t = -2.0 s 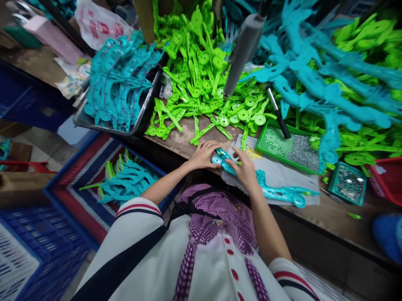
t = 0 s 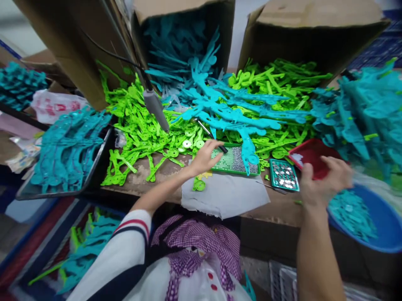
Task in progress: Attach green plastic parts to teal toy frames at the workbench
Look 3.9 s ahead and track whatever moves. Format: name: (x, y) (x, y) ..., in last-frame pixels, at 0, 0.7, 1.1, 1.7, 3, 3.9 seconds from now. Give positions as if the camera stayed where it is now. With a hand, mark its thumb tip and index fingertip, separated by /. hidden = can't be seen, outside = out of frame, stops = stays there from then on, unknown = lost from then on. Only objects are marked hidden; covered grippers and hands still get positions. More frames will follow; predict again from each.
teal toy frame: hidden (206, 112) (193, 143) (227, 167) (223, 201) (221, 203)
left hand: (218, 155)/(221, 147) (199, 119)/(197, 117) (206, 165)/(202, 158) (196, 195)/(202, 192) (265, 161)/(268, 166) (215, 202)/(214, 198)
right hand: (306, 167)/(319, 159) (242, 194)/(241, 189) (213, 159)/(217, 153) (230, 208)/(234, 185) (270, 191)/(271, 192) (265, 212)/(264, 210)

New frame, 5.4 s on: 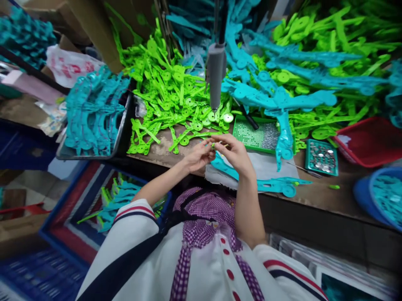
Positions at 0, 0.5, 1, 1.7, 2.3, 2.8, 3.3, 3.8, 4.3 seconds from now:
teal toy frame: (259, 183) (249, 178) (250, 179) (252, 181) (254, 182) (254, 182) (251, 183) (254, 182) (254, 181)
small green plastic piece: (214, 146) (221, 156) hidden hidden hidden hidden hidden hidden hidden
left hand: (215, 141)/(214, 142) (210, 159)/(204, 150) (211, 164)/(208, 153) (195, 171)/(196, 167) (182, 231)/(183, 224) (175, 232)/(177, 217) (203, 169)/(202, 155) (214, 164)/(212, 153) (213, 164)/(212, 155)
right hand: (215, 144)/(211, 138) (216, 149)/(217, 151) (211, 151)/(211, 151) stops

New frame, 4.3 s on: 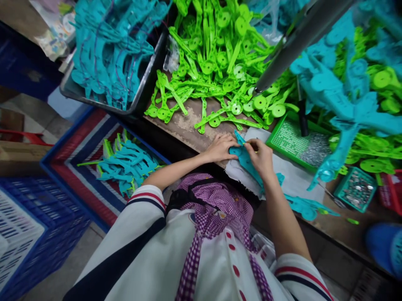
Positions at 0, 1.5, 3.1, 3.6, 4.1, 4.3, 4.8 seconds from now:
teal toy frame: (280, 191) (281, 191) (314, 168) hidden hidden hidden hidden
teal toy frame: hidden hidden hidden hidden (356, 107) (354, 108) (385, 134)
left hand: (237, 157)/(240, 147) (236, 157)/(237, 146) (325, 151)/(313, 111) (272, 169)/(272, 166) (331, 106)/(348, 97) (321, 112)/(350, 98) (319, 139)/(342, 131)
right hand: (244, 144)/(245, 144) (254, 157)/(251, 149) (353, 232)/(337, 223) unknown

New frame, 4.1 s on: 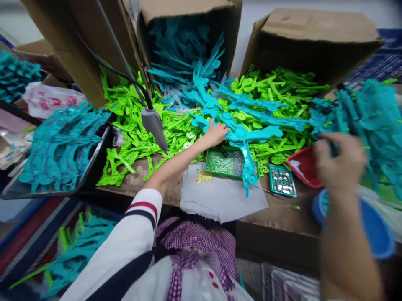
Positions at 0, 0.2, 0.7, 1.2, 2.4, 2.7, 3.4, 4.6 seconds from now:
teal toy frame: (239, 134) (239, 135) (247, 147) (257, 217) (225, 205) (225, 205) (224, 204) (227, 209)
left hand: (224, 138)/(230, 131) (224, 142)/(232, 131) (221, 161)/(228, 153) (200, 240)/(209, 237) (266, 168)/(267, 172) (270, 172)/(270, 177) (253, 196)/(256, 194) (210, 187)/(208, 187)
right hand: (320, 143)/(311, 135) (236, 184)/(234, 181) (237, 177)/(237, 167) (262, 227)/(258, 201) (269, 179)/(264, 178) (282, 197)/(279, 195) (270, 200)/(270, 201) (211, 196)/(214, 191)

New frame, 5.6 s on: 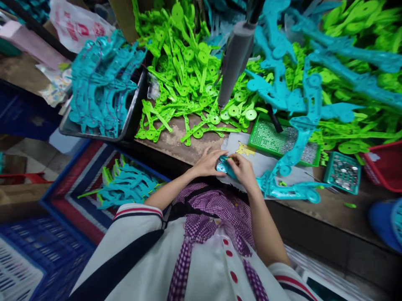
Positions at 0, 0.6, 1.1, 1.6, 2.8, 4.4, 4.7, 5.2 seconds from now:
teal toy frame: (306, 124) (306, 124) (306, 124) (306, 124) (306, 124) (306, 124) (304, 125) (331, 150)
left hand: (226, 176)/(230, 152) (225, 176)/(229, 152) (225, 176)/(229, 152) (226, 176)/(228, 153) (218, 184)/(218, 163) (231, 176)/(233, 174) (252, 166)/(254, 160) (333, 174)/(315, 166)
right hand: (227, 159)/(227, 159) (223, 161)/(221, 159) (224, 162)/(223, 163) (225, 161)/(225, 165) (276, 172)/(277, 160) unknown

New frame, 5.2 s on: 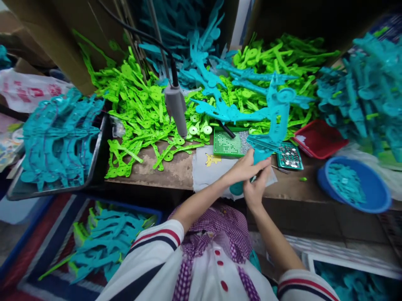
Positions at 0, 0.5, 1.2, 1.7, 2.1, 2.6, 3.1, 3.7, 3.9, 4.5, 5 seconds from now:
teal toy frame: (265, 144) (217, 176) (215, 179) (216, 179) (217, 179) (217, 180) (216, 179) (222, 175) stops
small green plastic piece: (303, 179) (303, 179) (303, 179) (303, 179) (303, 179) (303, 179) (303, 179) (303, 179) (305, 179) (266, 178) (230, 176)
left hand: (271, 162)/(261, 159) (206, 187)/(206, 182) (233, 189)/(237, 180) (234, 190)/(238, 182) (233, 190)/(238, 183) (234, 190)/(238, 183) (233, 189)/(238, 183) (235, 192)/(240, 187) (241, 195)/(245, 193) (254, 181)/(250, 178) (228, 174)/(230, 175)
right hand: (249, 172)/(269, 158) (250, 179)/(249, 176) (263, 152)/(259, 149) (256, 170)/(254, 170) (251, 172)/(249, 172) (252, 169)/(249, 171) (262, 167)/(258, 166) (283, 152)/(282, 152) (310, 177)/(308, 173) (255, 182)/(248, 178) (242, 182)/(243, 179)

